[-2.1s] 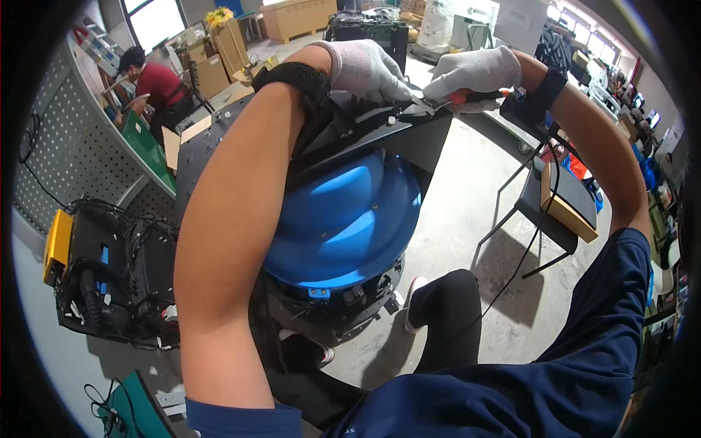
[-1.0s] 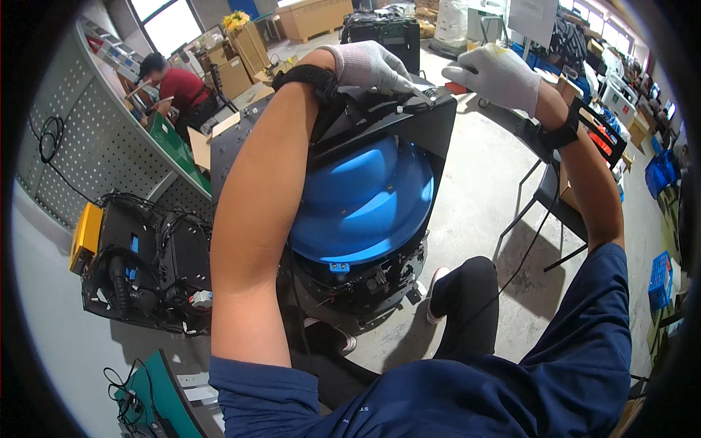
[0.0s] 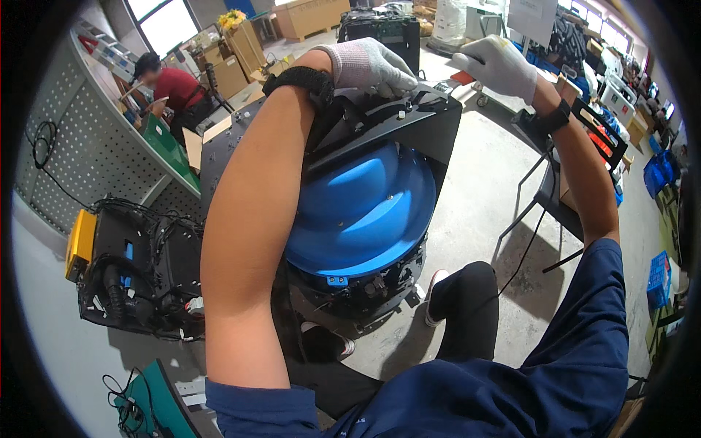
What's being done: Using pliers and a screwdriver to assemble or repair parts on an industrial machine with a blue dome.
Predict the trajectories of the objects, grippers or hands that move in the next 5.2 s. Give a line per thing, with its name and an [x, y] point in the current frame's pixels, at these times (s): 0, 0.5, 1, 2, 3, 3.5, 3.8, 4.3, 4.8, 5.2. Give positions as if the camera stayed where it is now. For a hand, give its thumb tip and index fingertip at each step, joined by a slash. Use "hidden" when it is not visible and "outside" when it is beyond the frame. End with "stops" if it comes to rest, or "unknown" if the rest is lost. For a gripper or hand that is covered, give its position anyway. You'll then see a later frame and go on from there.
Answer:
adjustable wrench with orange and black handle: [462, 78] [433, 69] [423, 70] [426, 66] [422, 75] [421, 78] [422, 76] [430, 84] [448, 93] [462, 106]
left hand: [416, 86]/[409, 87] [409, 91]/[400, 90] [406, 91]/[389, 88] [408, 79]/[398, 88] [406, 87]/[398, 91] stops
right hand: [457, 55]/[469, 64] [431, 48]/[439, 52] [417, 51]/[425, 56] [421, 44]/[427, 47] [407, 80]/[435, 77] [410, 88]/[437, 75] [410, 89]/[439, 71] [414, 88]/[447, 79] [432, 91]/[470, 93] [453, 107]/[492, 118]

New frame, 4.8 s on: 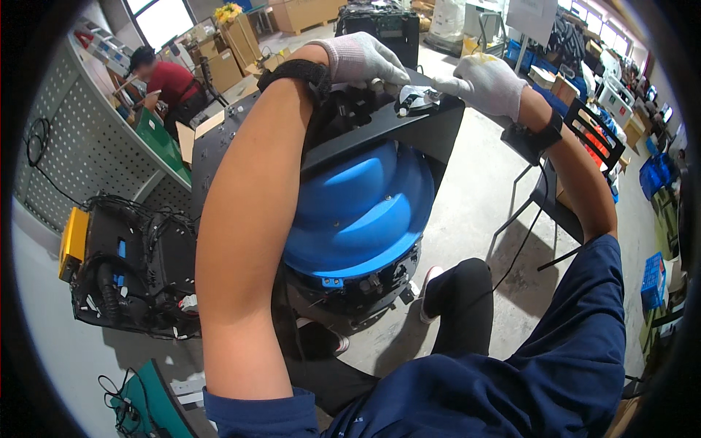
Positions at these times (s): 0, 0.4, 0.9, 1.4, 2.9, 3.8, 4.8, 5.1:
adjustable wrench with orange and black handle: [449, 90] [463, 104] [477, 71] [456, 70] [420, 60] [422, 66] [442, 75] [451, 81]
left hand: [408, 80]/[403, 83] [407, 81]/[404, 86] [416, 73]/[407, 83] [419, 77]/[405, 84] [410, 85]/[396, 82] [409, 84]/[398, 83] [418, 88]/[392, 89] [425, 86]/[390, 87]
right hand: [433, 87]/[471, 91] [454, 104]/[493, 116] [465, 65]/[493, 76] [441, 64]/[468, 60] [416, 74]/[429, 58] [417, 78]/[432, 60] [430, 85]/[467, 69] [439, 85]/[481, 75]

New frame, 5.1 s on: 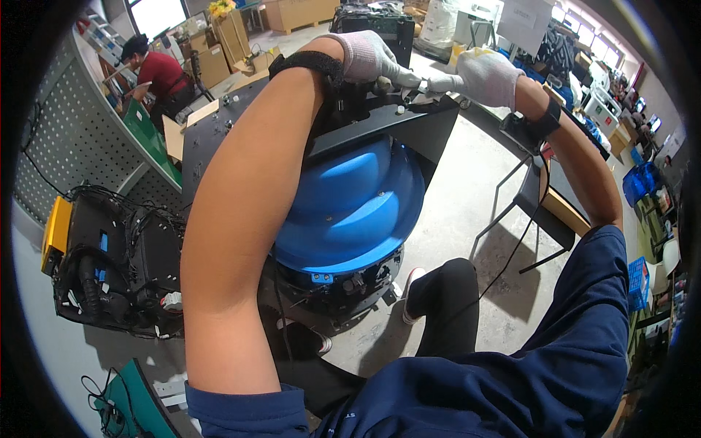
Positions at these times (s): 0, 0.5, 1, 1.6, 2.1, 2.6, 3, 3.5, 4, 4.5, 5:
adjustable wrench with orange and black handle: [445, 83] [455, 87] [470, 99] [478, 118] [475, 114] [472, 116] [471, 107] [461, 97] [426, 69] [476, 96] [480, 110]
left hand: [421, 86]/[386, 86] [425, 82]/[388, 86] [414, 82]/[395, 78] [416, 77]/[396, 75] [420, 90]/[394, 78] [417, 93]/[395, 77] [414, 92]/[394, 80] [415, 83]/[395, 79] [418, 78]/[394, 81] [416, 85]/[399, 82] [414, 90]/[401, 83]
right hand: [434, 86]/[474, 79] [440, 84]/[484, 88] [463, 98]/[488, 106] [474, 130]/[496, 131] [468, 127]/[498, 125] [464, 133]/[491, 124] [469, 118]/[483, 110] [469, 87]/[479, 94] [425, 49]/[420, 54] [486, 79]/[495, 90] [494, 96]/[499, 105]

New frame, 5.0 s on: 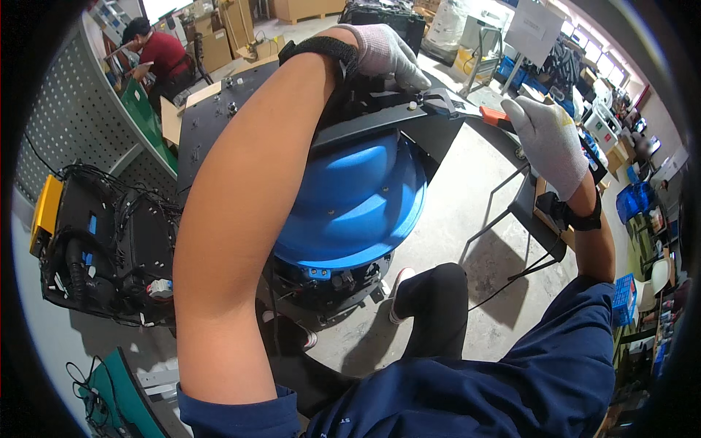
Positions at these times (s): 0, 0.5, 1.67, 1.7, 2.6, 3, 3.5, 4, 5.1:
adjustable wrench with orange and black handle: [491, 116] [488, 112] [475, 94] [475, 94] [479, 102] [481, 110] [488, 107] [481, 94] [447, 56]
right hand: [507, 104]/[510, 114] [504, 98]/[510, 111] [476, 92]/[489, 99] [475, 94]/[489, 101] [455, 87]/[483, 115] [465, 98]/[498, 122] [530, 98]/[517, 113] [524, 74]/[510, 86] [459, 14]/[451, 26]

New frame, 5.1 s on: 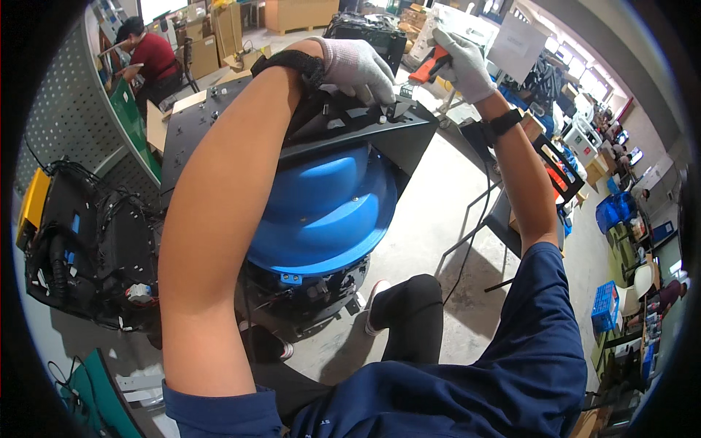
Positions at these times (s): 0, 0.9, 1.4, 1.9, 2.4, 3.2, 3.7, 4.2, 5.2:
adjustable wrench with orange and black handle: [423, 72] [462, 123] [458, 120] [450, 120] [439, 106] [419, 53] [457, 113] [454, 114] [393, 64]
left hand: [390, 101]/[390, 94] [409, 109]/[420, 99] [396, 109]/[406, 95] [390, 109]/[401, 96] [390, 111]/[390, 97] [396, 101]/[377, 93] [405, 111]/[399, 101] [401, 112]/[391, 103] [399, 109]/[364, 93]
right hand: [437, 32]/[428, 43] [524, 116]/[501, 121] [513, 109]/[495, 122] [495, 111]/[479, 123] [467, 80]/[463, 100] [437, 4]/[426, 14] [509, 97]/[496, 109] [497, 100]/[485, 111] [364, 34]/[373, 49]

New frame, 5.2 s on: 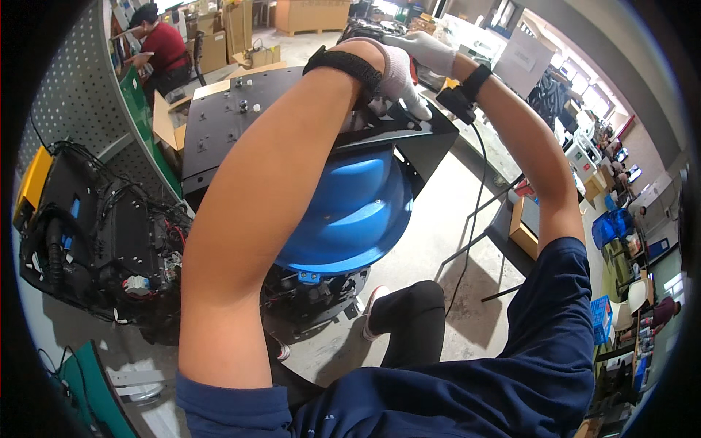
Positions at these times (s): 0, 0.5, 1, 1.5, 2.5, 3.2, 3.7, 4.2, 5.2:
adjustable wrench with orange and black handle: [413, 72] [447, 60] [471, 120] [467, 112] [443, 90] [453, 93] [461, 94] [469, 132] [465, 137]
left hand: [421, 117]/[387, 99] [424, 97]/[410, 78] [426, 112]/[422, 101] [428, 112]/[422, 106] [413, 118]/[396, 94] [418, 116]/[391, 103] [426, 83]/[413, 77] [424, 110]/[419, 110] [410, 114]/[406, 109]
right hand: [387, 41]/[394, 57] [458, 23]/[451, 34] [510, 108]/[497, 112] [500, 91]/[488, 99] [444, 62]/[438, 73] [375, 42]/[370, 39] [478, 66]/[470, 76] [515, 128]/[495, 128] [511, 141]/[497, 135]

